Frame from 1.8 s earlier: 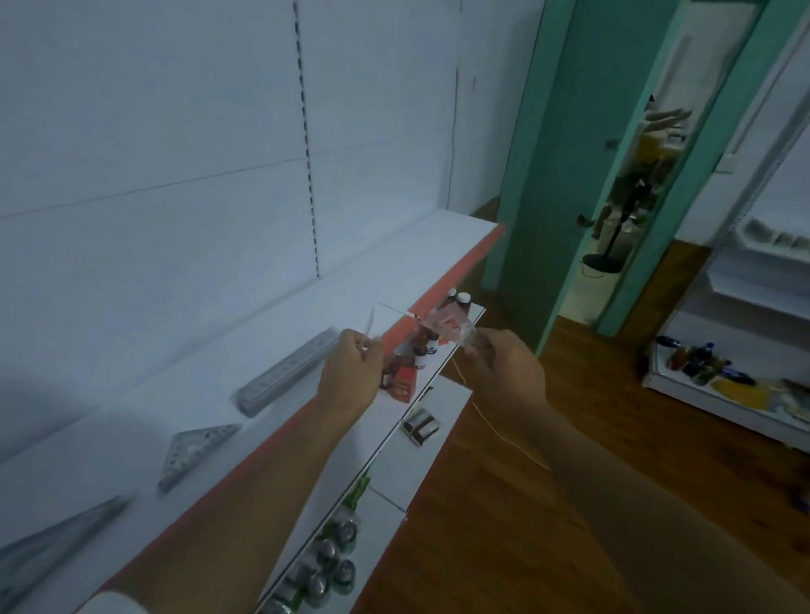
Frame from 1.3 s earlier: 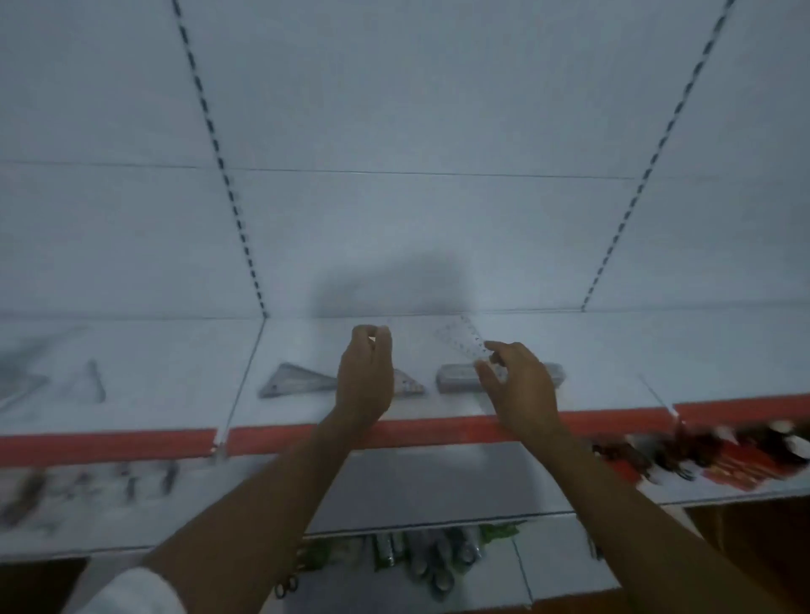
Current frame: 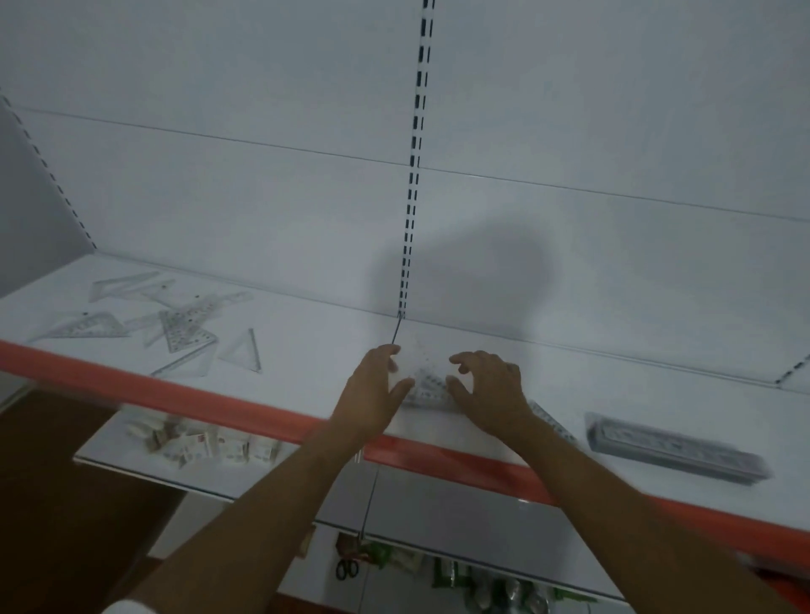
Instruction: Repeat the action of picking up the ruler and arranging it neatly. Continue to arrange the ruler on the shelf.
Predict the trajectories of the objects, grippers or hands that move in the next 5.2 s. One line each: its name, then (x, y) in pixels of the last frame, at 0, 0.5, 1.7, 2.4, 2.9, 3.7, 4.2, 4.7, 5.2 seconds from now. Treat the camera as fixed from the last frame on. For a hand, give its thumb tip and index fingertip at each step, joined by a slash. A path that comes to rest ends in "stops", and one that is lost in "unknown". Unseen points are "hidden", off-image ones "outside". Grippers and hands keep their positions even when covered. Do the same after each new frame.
clear plastic set square: (405, 354) (427, 342) (427, 388) (432, 389) hidden hidden hidden hidden hidden
left hand: (412, 376)/(396, 344) (433, 355)/(427, 359) (412, 400)/(403, 383) (413, 399)/(408, 380) (332, 386)/(313, 372) outside outside (92, 303)/(96, 295) (173, 325)/(179, 302)
right hand: (450, 375)/(450, 359) (435, 368)/(441, 330) (446, 402)/(451, 377) (454, 410)/(450, 377) (356, 352)/(365, 336) outside outside (125, 289)/(142, 281) (219, 338)/(258, 337)

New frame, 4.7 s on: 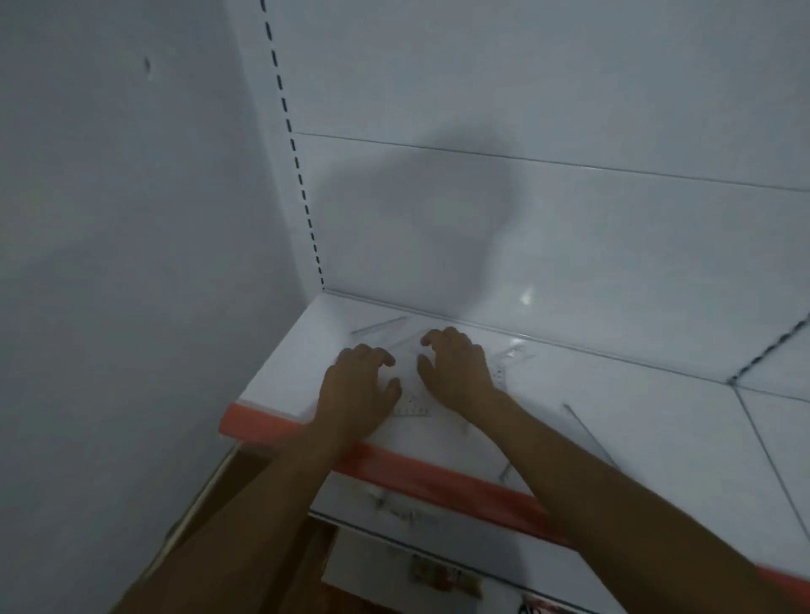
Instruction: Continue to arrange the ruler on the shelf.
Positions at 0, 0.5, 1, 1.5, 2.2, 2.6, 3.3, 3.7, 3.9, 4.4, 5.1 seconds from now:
clear plastic set square: (492, 400) (492, 400) (500, 397) (504, 395) (530, 378) (753, 445) hidden hidden hidden outside outside
small clear set square: (576, 430) (576, 430) (576, 408) (570, 407) (580, 412) (809, 498) hidden hidden hidden outside outside
left hand: (401, 378)/(390, 362) (512, 412)/(484, 371) (496, 418)/(499, 377) (480, 392)/(488, 400) (529, 383)/(518, 383) (767, 447)/(756, 456) unknown
right hand: (419, 353)/(424, 338) (557, 426)/(595, 421) (555, 424)/(580, 424) (559, 418)/(576, 432) (550, 425)/(589, 409) (756, 489)/outside unknown

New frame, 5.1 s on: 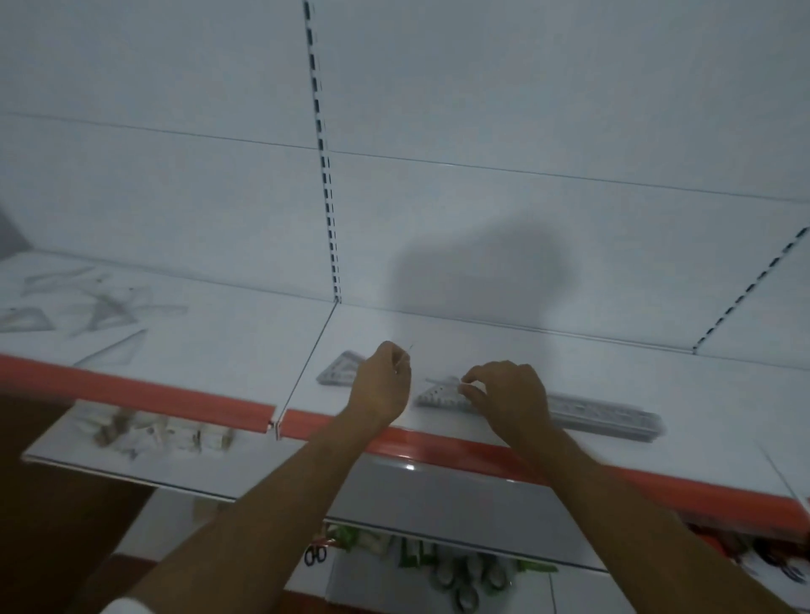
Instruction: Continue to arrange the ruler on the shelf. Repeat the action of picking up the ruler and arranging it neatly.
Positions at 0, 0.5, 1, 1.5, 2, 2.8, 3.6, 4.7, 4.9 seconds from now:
clear plastic set square: (404, 356) (434, 379) (420, 372) (392, 344) (355, 346) (356, 354) (353, 367) stops
left hand: (403, 358)/(405, 364) (422, 394)/(422, 381) (429, 394)/(424, 384) (395, 342)/(412, 368) (375, 337)/(372, 351) (329, 360)/(324, 355) (323, 371)/(318, 367) (327, 378)/(315, 363) (319, 377)/(317, 373)
right hand: (460, 378)/(464, 375) (457, 390)/(460, 385) (452, 397)/(461, 373) (405, 364)/(406, 345) (378, 372)/(379, 371) (373, 367)/(379, 347) (371, 376)/(373, 359) (374, 390)/(377, 356) (383, 382)/(380, 368)

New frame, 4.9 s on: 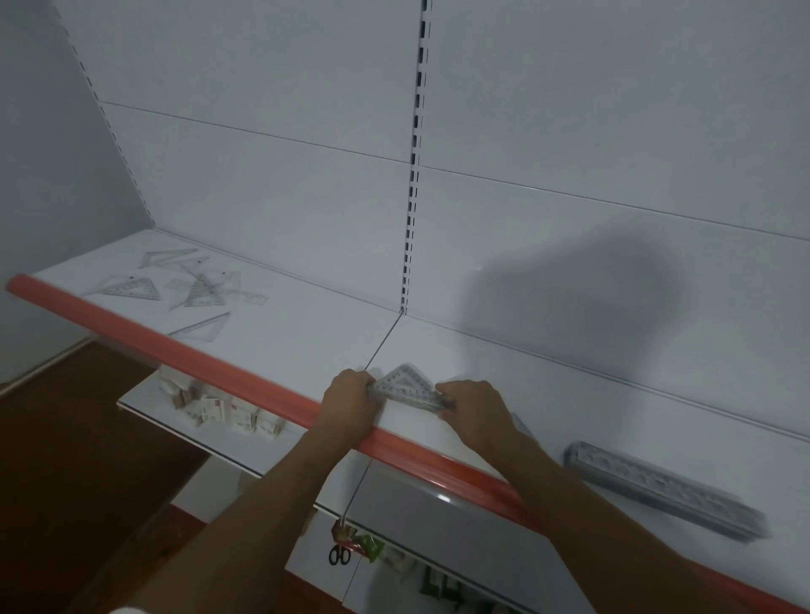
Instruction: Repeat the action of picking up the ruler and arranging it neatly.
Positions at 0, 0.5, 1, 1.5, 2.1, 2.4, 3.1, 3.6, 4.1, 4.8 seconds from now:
left hand: (375, 387)/(373, 383) (375, 388)/(375, 387) (314, 385)/(300, 373) outside outside (2, 291)/(12, 293) (130, 291)/(142, 274) (137, 287)/(142, 277) (150, 296)/(153, 278) (137, 296)/(142, 277)
right hand: (437, 406)/(437, 390) (442, 409)/(436, 385) (371, 365)/(383, 349) (37, 355)/(76, 338) outside (13, 279)/(36, 271) (180, 292)/(212, 291) (174, 295)/(198, 287) (188, 285)/(190, 293) (193, 289)/(193, 296)

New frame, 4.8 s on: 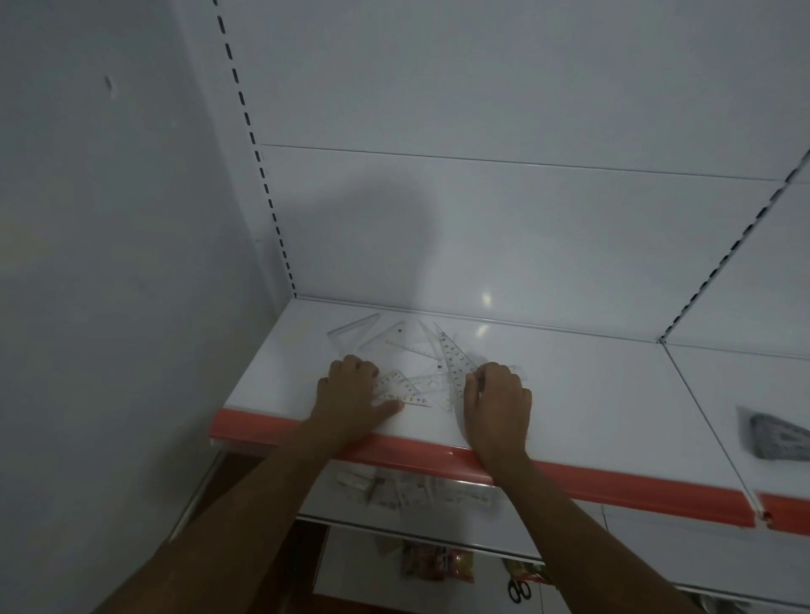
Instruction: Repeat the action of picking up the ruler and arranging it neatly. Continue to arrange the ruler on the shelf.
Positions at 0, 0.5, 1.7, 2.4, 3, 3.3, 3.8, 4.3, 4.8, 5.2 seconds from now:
clear plastic set square: (456, 360) (459, 359) outside outside outside outside outside (803, 436) stops
small clear set square: (396, 389) (394, 387) (751, 432) outside outside outside outside (801, 436) outside outside
left hand: (400, 399)/(375, 370) (375, 380)/(361, 371) (731, 424)/(734, 436) outside outside outside outside/(785, 432) (799, 449)/(774, 427) outside/(794, 412) outside
right hand: (475, 375)/(477, 384) (477, 374)/(478, 381) outside outside outside outside outside outside outside outside

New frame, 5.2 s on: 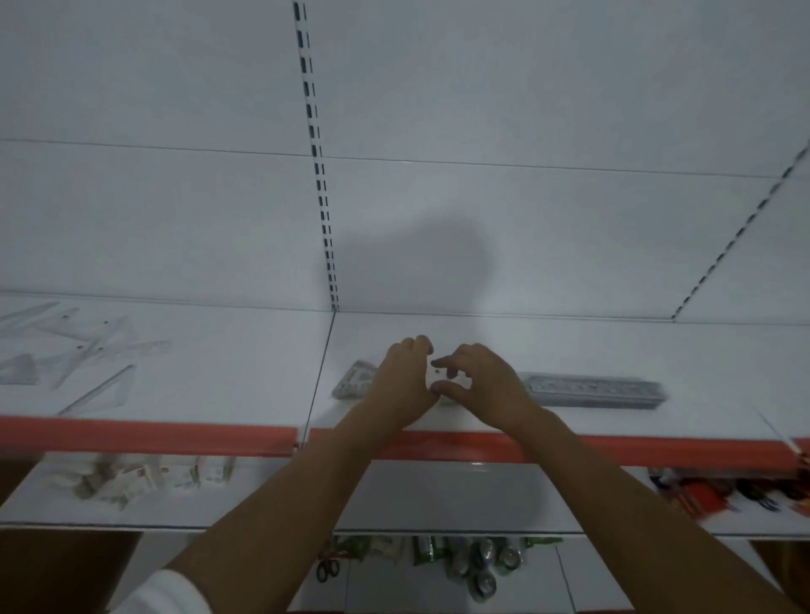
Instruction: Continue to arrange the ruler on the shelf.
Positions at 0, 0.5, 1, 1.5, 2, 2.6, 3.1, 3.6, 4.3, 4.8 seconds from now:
small clear set square: (439, 375) (480, 383) (477, 386) (480, 386) (453, 399) hidden hidden hidden hidden hidden
left hand: (440, 382)/(429, 347) (469, 385)/(462, 362) (467, 393)/(459, 371) (461, 401)/(463, 371) (395, 365)/(374, 346) outside outside outside (16, 380)/(15, 351) (23, 383)/(25, 352)
right hand: (430, 381)/(430, 361) (491, 387)/(502, 378) (488, 388)/(494, 380) (489, 392)/(490, 370) (407, 346)/(407, 334) outside outside outside (31, 373)/(111, 340) (51, 373)/(99, 347)

